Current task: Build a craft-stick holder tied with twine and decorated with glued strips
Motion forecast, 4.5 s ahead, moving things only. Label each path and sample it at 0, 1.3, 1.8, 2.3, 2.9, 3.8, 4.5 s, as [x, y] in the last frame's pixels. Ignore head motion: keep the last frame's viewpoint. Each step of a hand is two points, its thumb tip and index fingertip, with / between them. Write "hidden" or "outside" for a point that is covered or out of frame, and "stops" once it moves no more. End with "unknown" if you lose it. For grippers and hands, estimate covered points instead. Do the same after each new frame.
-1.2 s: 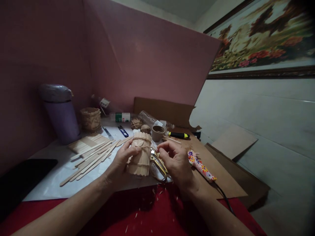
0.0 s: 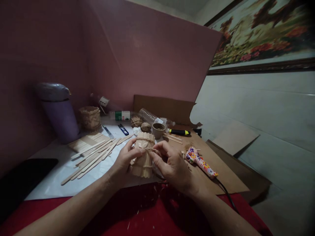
right hand: [151, 154]/[153, 155] [154, 152]/[153, 154] [155, 151]/[154, 154] [156, 155]/[153, 156] [154, 161]/[149, 158] [150, 158]/[151, 155] [151, 157]/[151, 153]

